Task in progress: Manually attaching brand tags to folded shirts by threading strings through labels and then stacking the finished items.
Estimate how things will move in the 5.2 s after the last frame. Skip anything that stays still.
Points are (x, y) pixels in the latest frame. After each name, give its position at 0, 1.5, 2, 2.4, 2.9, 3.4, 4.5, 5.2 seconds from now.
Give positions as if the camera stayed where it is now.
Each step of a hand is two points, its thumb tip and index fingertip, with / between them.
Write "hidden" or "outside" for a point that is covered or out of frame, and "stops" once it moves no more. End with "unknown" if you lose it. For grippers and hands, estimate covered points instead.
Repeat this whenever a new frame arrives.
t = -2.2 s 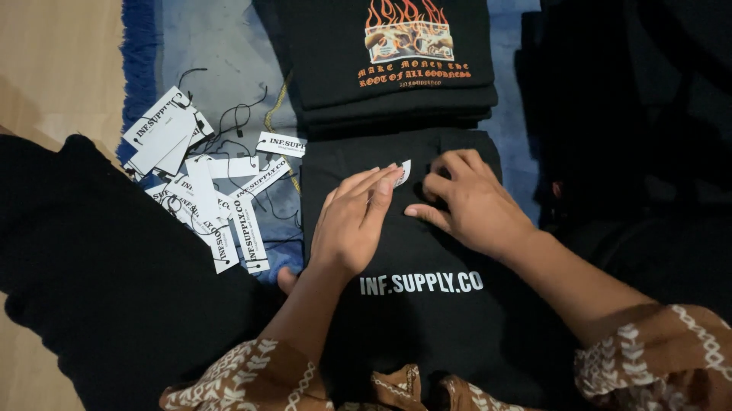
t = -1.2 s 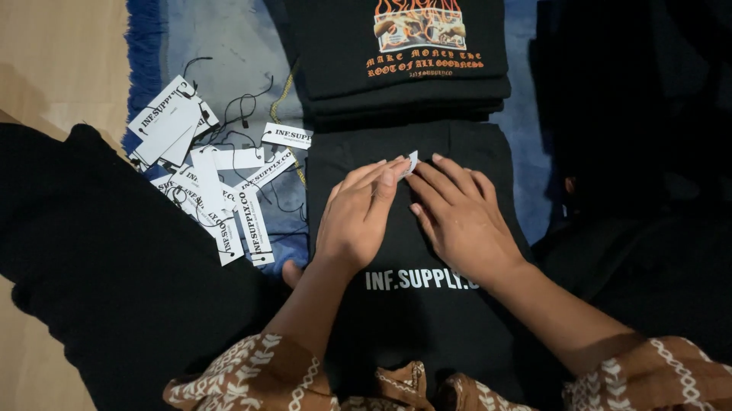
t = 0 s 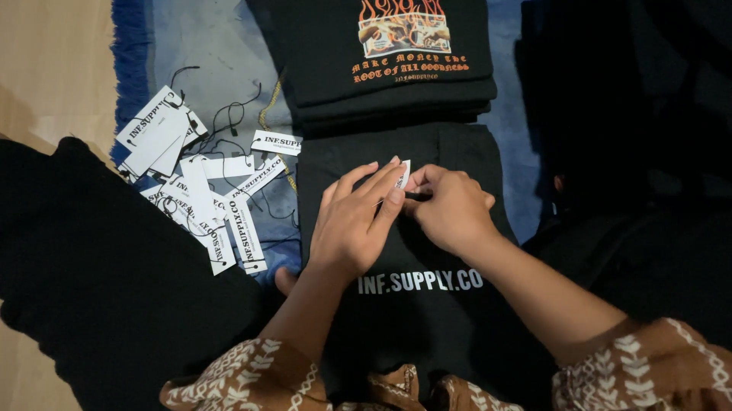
left hand: (403, 192)/(404, 168) (404, 193)/(404, 168) (412, 200)/(406, 168) (412, 201)/(405, 168) (404, 195)/(404, 166) (400, 192)/(402, 166) (407, 196)/(403, 168) (416, 205)/(405, 171)
right hand: (404, 206)/(408, 198) (405, 201)/(427, 191) (419, 192)/(450, 139) (412, 193)/(448, 129) (417, 191)/(419, 166) (409, 204)/(408, 177) (405, 205)/(409, 198) (417, 190)/(443, 143)

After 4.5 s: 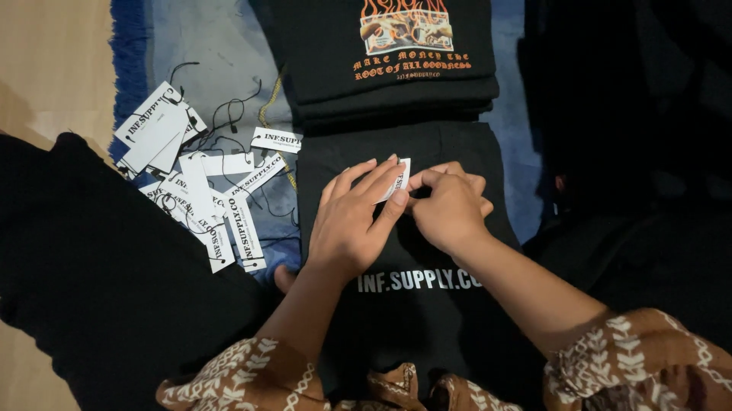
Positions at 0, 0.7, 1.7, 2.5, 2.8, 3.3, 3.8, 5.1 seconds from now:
white brand tag: (398, 182) (400, 188) (401, 200) (401, 202) (401, 199) (395, 184) stops
left hand: (407, 194)/(402, 166) (416, 203)/(404, 169) (378, 180)/(366, 150) (432, 227)/(410, 160) (428, 226)/(407, 165) (408, 196)/(397, 164) (412, 195)/(397, 161) (404, 188)/(399, 162)
right hand: (404, 203)/(408, 197) (417, 188)/(442, 142) (435, 185)/(441, 141) (429, 194)/(422, 167) (432, 195)/(417, 174) (440, 205)/(407, 173) (439, 208)/(404, 177) (435, 212)/(406, 185)

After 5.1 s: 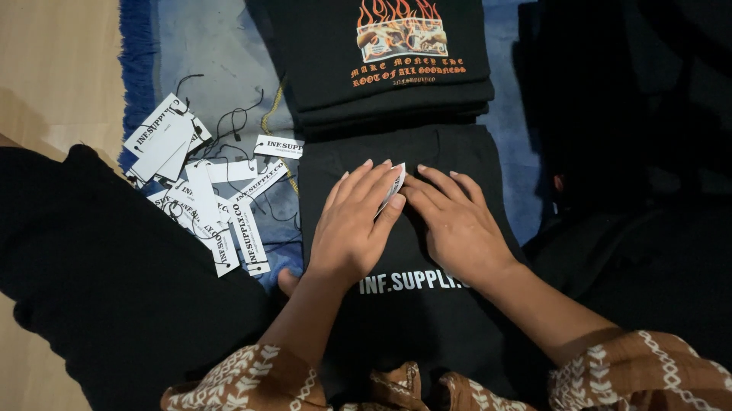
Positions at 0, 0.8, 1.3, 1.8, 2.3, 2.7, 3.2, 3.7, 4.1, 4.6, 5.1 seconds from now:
white brand tag: (393, 190) (393, 196) (398, 208) (398, 208) (398, 208) (398, 208) (398, 208) (396, 208) (391, 215) (388, 197) (385, 188)
left hand: (402, 198)/(397, 171) (412, 211)/(396, 172) (389, 195)/(380, 149) (378, 188)/(357, 150) (362, 186)/(327, 151) (329, 191)/(297, 149) (317, 188)/(297, 161) (321, 184)/(286, 161) (334, 170)/(296, 160) (323, 176)/(295, 171) (309, 173)/(306, 157)
right hand: (435, 220)/(405, 193) (413, 217)/(410, 182) (430, 197)/(426, 154) (426, 195)/(431, 152) (440, 187)/(456, 145) (465, 185)/(491, 151) (479, 180)/(504, 166) (449, 183)/(497, 144) (499, 188)/(487, 163) (469, 188)/(476, 170) (475, 178)/(469, 162)

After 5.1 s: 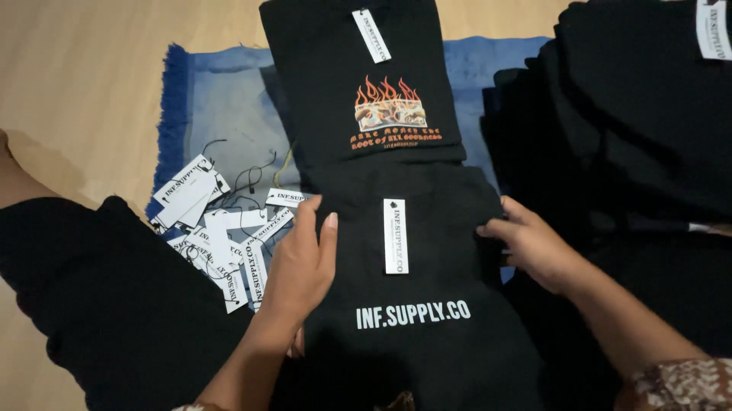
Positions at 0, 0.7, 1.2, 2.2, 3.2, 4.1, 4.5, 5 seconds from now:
black folded shirt with white logo: (409, 291) (386, 137) (388, 102) (376, 75) (377, 89) stops
white brand tag: (396, 236) (379, 91) (376, 45) (362, 6) (361, 35) (361, 35) (361, 35) hidden
black folded shirt with white logo: hidden (388, 306) (388, 306) (388, 306) (411, 286) (411, 290) (408, 305) (402, 305)
left hand: (327, 222)/(323, 206) (278, 72)/(261, 51) (275, 33)/(244, 23) (304, 120)/(297, 79) (377, 243)/(339, 206) (345, 220)/(345, 200) (350, 247)/(349, 214) (278, 233)/(263, 233)
right hand: (478, 228)/(472, 212) (477, 90)/(488, 59) (481, 42)/(504, 20) (478, 125)/(471, 87) (430, 248)/(457, 202) (451, 232)/(461, 203) (438, 249)/(423, 204) (389, 279)/(397, 234)

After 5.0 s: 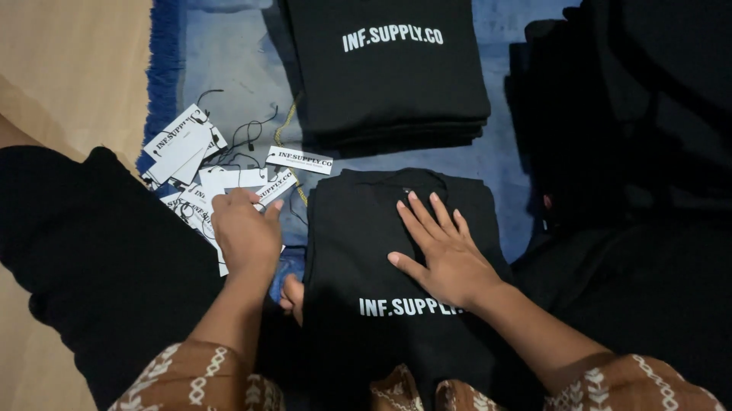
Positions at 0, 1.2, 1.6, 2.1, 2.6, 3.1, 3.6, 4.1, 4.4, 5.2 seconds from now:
white brand tag: hidden hidden hidden (256, 178) (282, 159) (370, 210) (380, 224) (381, 225) (365, 220) (319, 195)
white brand tag: hidden (297, 192) (258, 181) stops
thin black tag string: hidden hidden hidden hidden hidden hidden (410, 227) (416, 224) (409, 221) (431, 221)
left hand: (273, 204)/(257, 204) (354, 210)/(347, 192) (257, 188)/(256, 180) (265, 179)/(249, 181) (288, 155)/(288, 155) (393, 224)/(398, 216) (404, 227)/(404, 227) (407, 229)/(409, 228) (393, 223)/(394, 220) (339, 193)/(340, 196)
right hand: (394, 256)/(403, 209) (396, 257)/(403, 210) (397, 258)/(403, 209) (397, 259)/(402, 210) (400, 251)/(404, 212) (416, 233)/(411, 202) (415, 237)/(414, 225) (429, 228)/(420, 223) (421, 227)/(415, 221) (445, 222)/(433, 224)

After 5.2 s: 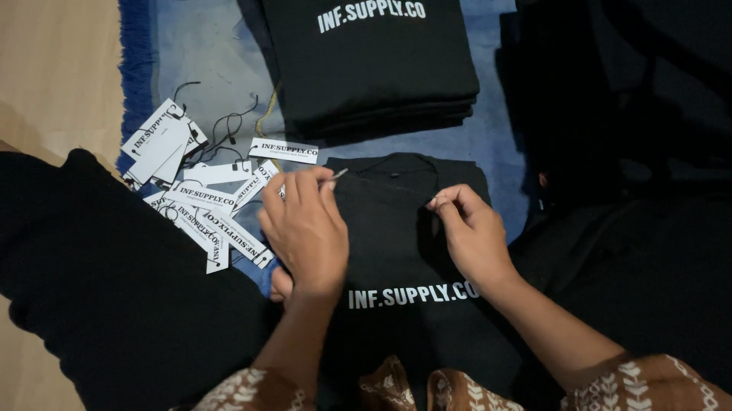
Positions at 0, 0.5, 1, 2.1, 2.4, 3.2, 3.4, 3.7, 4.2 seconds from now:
white brand tag: (309, 184) (290, 204) stops
thin black tag string: (427, 205) (418, 205) (417, 207) (407, 179) (416, 187) (410, 185) (406, 180) (410, 180) (410, 188)
left hand: (330, 181)/(331, 184) (306, 191)/(310, 160) (428, 209)/(419, 180) (399, 185)/(395, 188) (404, 187)/(398, 192) (397, 185)/(398, 192) (395, 183)/(394, 189) (401, 184)/(400, 188) (402, 190)/(402, 194)
right hand: (441, 206)/(429, 209) (434, 210)/(422, 206) (416, 223)/(414, 222) (421, 199)/(413, 180) (422, 198)/(426, 184) (420, 195)/(419, 184) (415, 190)/(412, 184) (418, 188)/(415, 184) (420, 195)/(423, 190)

